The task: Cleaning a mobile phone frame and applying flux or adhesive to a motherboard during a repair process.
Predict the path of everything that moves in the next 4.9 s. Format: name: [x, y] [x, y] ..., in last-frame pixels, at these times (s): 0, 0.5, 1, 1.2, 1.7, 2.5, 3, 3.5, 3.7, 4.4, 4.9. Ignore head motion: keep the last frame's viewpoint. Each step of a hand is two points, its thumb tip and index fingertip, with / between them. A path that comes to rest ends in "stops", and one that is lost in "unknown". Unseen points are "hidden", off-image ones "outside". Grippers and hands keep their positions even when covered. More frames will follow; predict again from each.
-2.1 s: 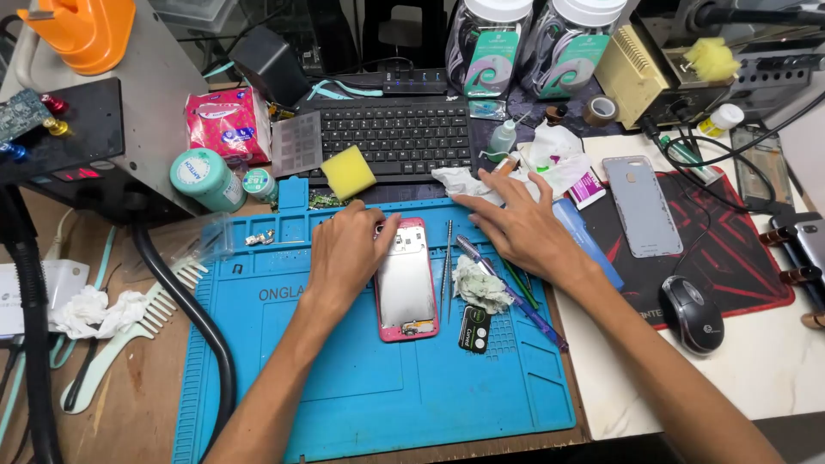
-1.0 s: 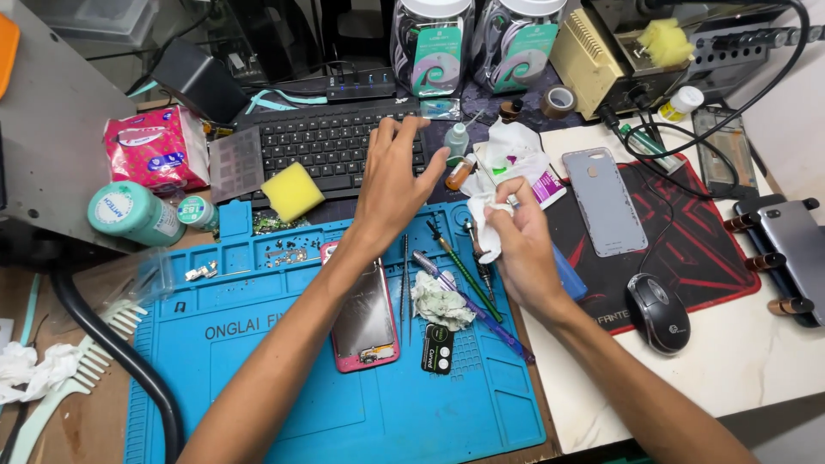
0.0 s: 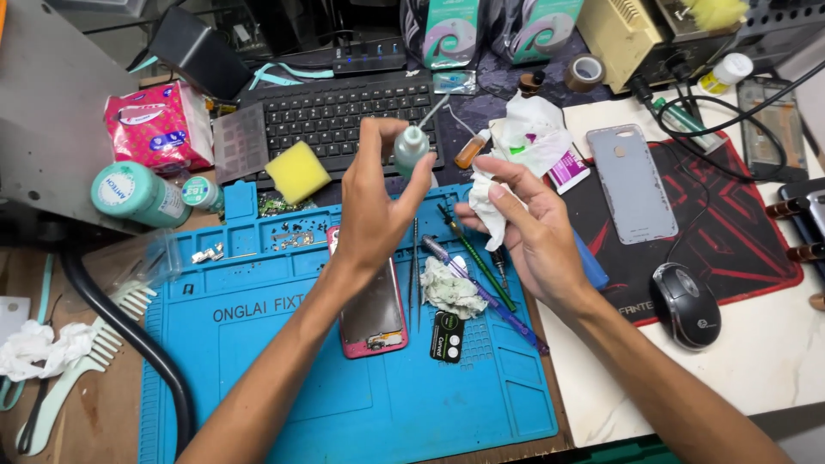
pink phone frame: [370, 294] [370, 294] [370, 294] [370, 294] [370, 294] [370, 294] [370, 294] [370, 294] [370, 294] [363, 293] [388, 288]
white tissue: [489, 208] [465, 209] [455, 221] [453, 222] [454, 222] [484, 191] [505, 174] [475, 192] [461, 204] [446, 228] [433, 243]
small green dropper bottle: [410, 152] [397, 201] [393, 207] [395, 208] [395, 209] [441, 135] [455, 116] stops
left hand: [428, 158]/[409, 133] [408, 213]/[410, 182] [393, 222]/[409, 197] [392, 221]/[413, 198] [395, 220]/[411, 199] [461, 146]/[443, 120] [465, 125]/[454, 100] [410, 174]/[399, 165] [368, 236]/[357, 206] [372, 285]/[357, 239] [390, 241]/[385, 220]
right hand: [493, 188]/[481, 162] [470, 205]/[453, 181] [451, 224]/[441, 199] [449, 226]/[439, 200] [450, 225]/[440, 199] [489, 192]/[485, 167] [517, 177]/[515, 149] [479, 195]/[477, 167] [460, 207]/[460, 177] [442, 225]/[441, 204] [436, 244]/[444, 231]

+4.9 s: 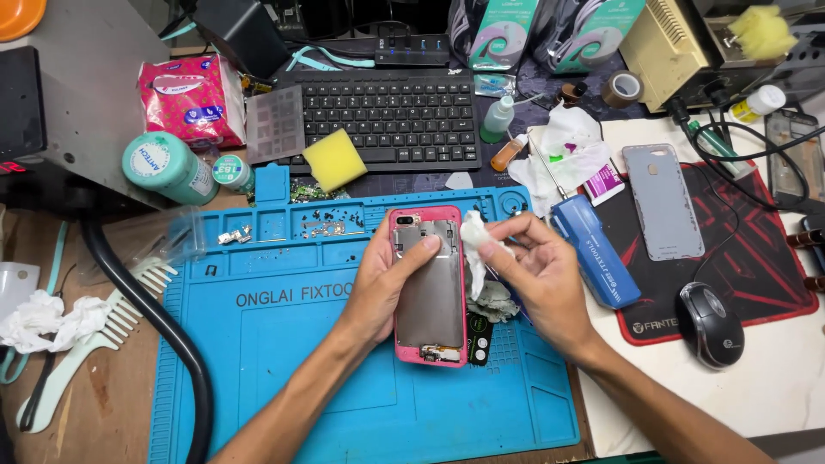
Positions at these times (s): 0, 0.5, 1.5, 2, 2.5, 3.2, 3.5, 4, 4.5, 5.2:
pink phone frame: [428, 286] [432, 286] [447, 300] [429, 290] [399, 273] [424, 314] [429, 321] [429, 319] [435, 328] [435, 320]
white tissue: [478, 245] [488, 256] [501, 262] [487, 269] [473, 282] [497, 257] [501, 263] [505, 262] [499, 266] [497, 258]
left hand: [438, 239]/[429, 217] [456, 250]/[442, 235] [466, 265]/[453, 253] [437, 253]/[420, 243] [406, 233]/[389, 227] [459, 289]/[453, 271] [467, 300]/[465, 280] [457, 298]/[460, 275] [469, 306]/[470, 284] [468, 298]/[463, 274]
right hand: [482, 246]/[489, 233] [482, 248]/[480, 236] [482, 240]/[486, 243] [462, 253]/[467, 258] [446, 275]/[449, 280] [469, 253]/[467, 251] [471, 258]/[475, 260] [473, 259]/[479, 263] [467, 260]/[476, 265] [469, 258]/[474, 256]

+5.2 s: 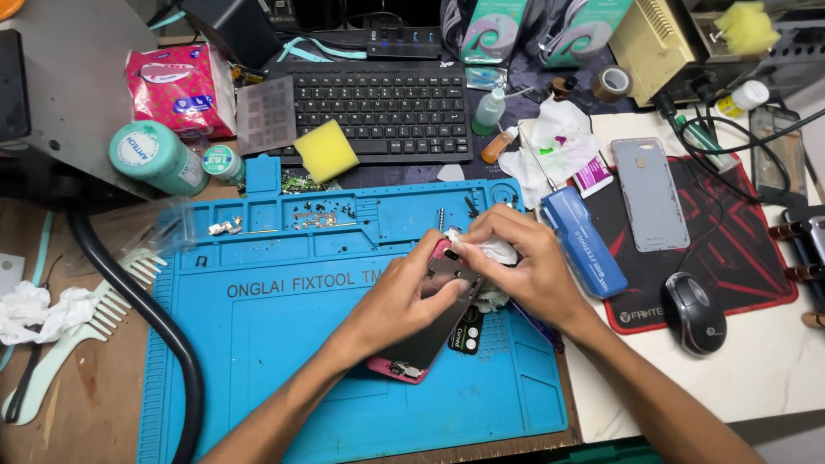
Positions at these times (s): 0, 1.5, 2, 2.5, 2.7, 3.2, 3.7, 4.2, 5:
pink phone frame: [427, 311] [394, 225] [382, 213] [392, 221] [398, 227] [404, 231] [410, 237] [417, 256] [425, 274]
white tissue: [487, 249] [507, 227] [505, 241] [498, 257] [497, 256] [493, 255] [491, 252] [479, 243] [498, 266]
left hand: [460, 289]/[454, 266] [412, 238]/[404, 202] [407, 228]/[394, 198] [418, 237]/[413, 215] [429, 241]/[422, 225] [435, 242]/[428, 228] [439, 243]/[432, 233] [435, 237]/[430, 216] [460, 253]/[456, 246]
right hand: [460, 249]/[465, 247] [487, 217]/[495, 209] [471, 238]/[472, 230] [467, 250]/[468, 251] [463, 251]/[464, 252] [463, 246]/[464, 249] [460, 245]/[462, 245] [480, 222]/[477, 221] [466, 250]/[467, 248]

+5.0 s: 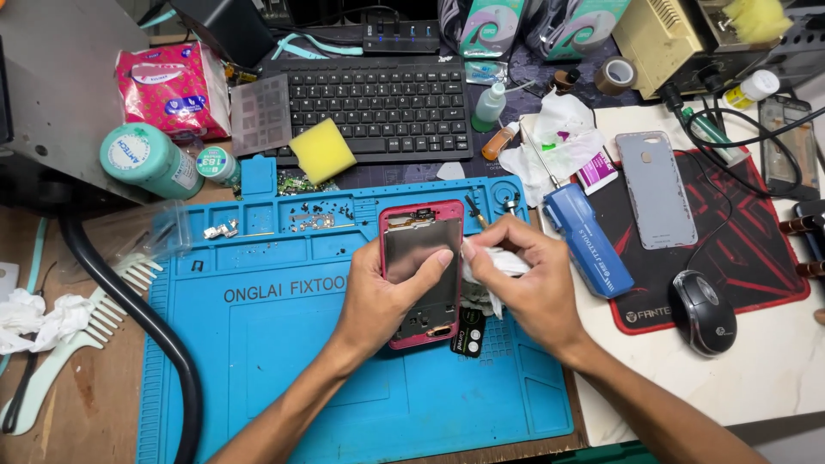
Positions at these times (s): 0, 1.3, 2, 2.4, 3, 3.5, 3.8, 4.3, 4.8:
pink phone frame: [421, 275] [429, 284] [426, 280] [416, 278] [395, 260] [414, 274] stops
white tissue: [498, 266] [500, 260] [501, 257] [491, 263] [473, 252] [482, 251] [483, 247] [511, 196] [516, 192]
green-handled precision knife: hidden hidden hidden hidden hidden hidden hidden [503, 254] [520, 251]
left hand: [458, 253]/[453, 246] [469, 261]/[467, 254] [466, 265]/[457, 264] [457, 258]/[445, 265] [424, 233]/[415, 228] [448, 252]/[439, 245] [450, 246]/[440, 242] [446, 240]/[441, 232] [435, 241]/[435, 235]
right hand: [464, 249]/[465, 247] [474, 233]/[474, 238] [473, 244]/[473, 242] [463, 252]/[464, 248] [477, 233]/[474, 233] [477, 231]/[469, 226] [475, 231]/[469, 213] [499, 225]/[504, 203] [502, 217]/[492, 207]

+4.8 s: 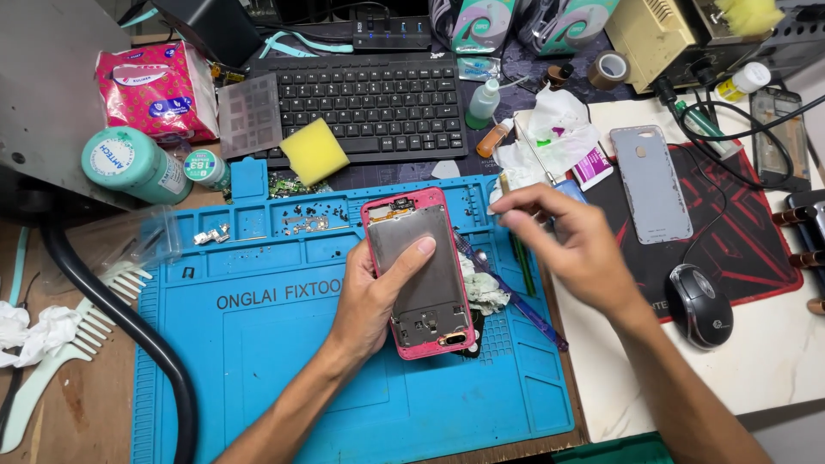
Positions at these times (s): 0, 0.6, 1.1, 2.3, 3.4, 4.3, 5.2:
green-handled precision knife: [521, 251] [506, 317] [496, 324] [494, 306] [499, 317] [504, 318] [505, 323]
left hand: [435, 243]/[434, 236] [435, 245]/[430, 236] [433, 250]/[431, 244] [445, 248]/[444, 247] [444, 251]/[444, 247] [446, 251]/[446, 252] [449, 252]/[451, 252]
right hand: [502, 217]/[491, 207] [464, 289]/[474, 278] [462, 289]/[468, 293] [462, 277]/[471, 270] [469, 275]/[472, 279] [472, 274]/[477, 280] [475, 275]/[476, 286]

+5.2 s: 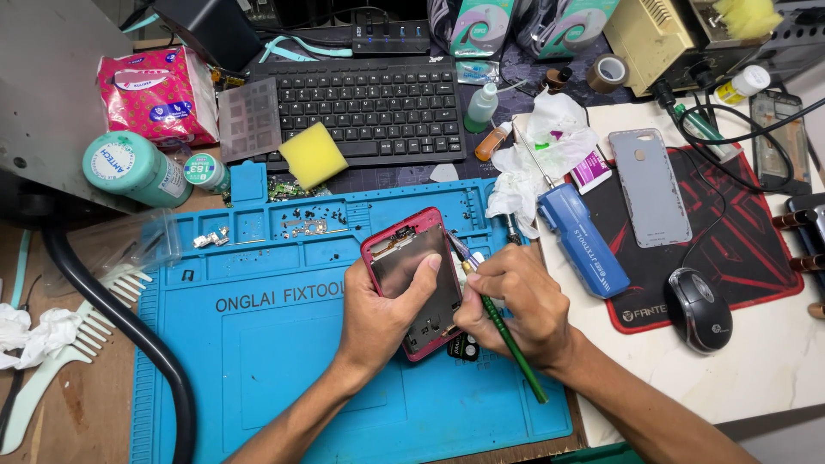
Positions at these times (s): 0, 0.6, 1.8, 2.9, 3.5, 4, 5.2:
left hand: [445, 256]/[447, 256] [427, 249]/[427, 250] [435, 255]/[431, 254] stops
right hand: [471, 278]/[471, 290] [462, 282]/[465, 267] [464, 277]/[467, 277] [470, 274]/[470, 281] [469, 278]/[471, 284] [469, 282]/[472, 293] [459, 270]/[460, 270]

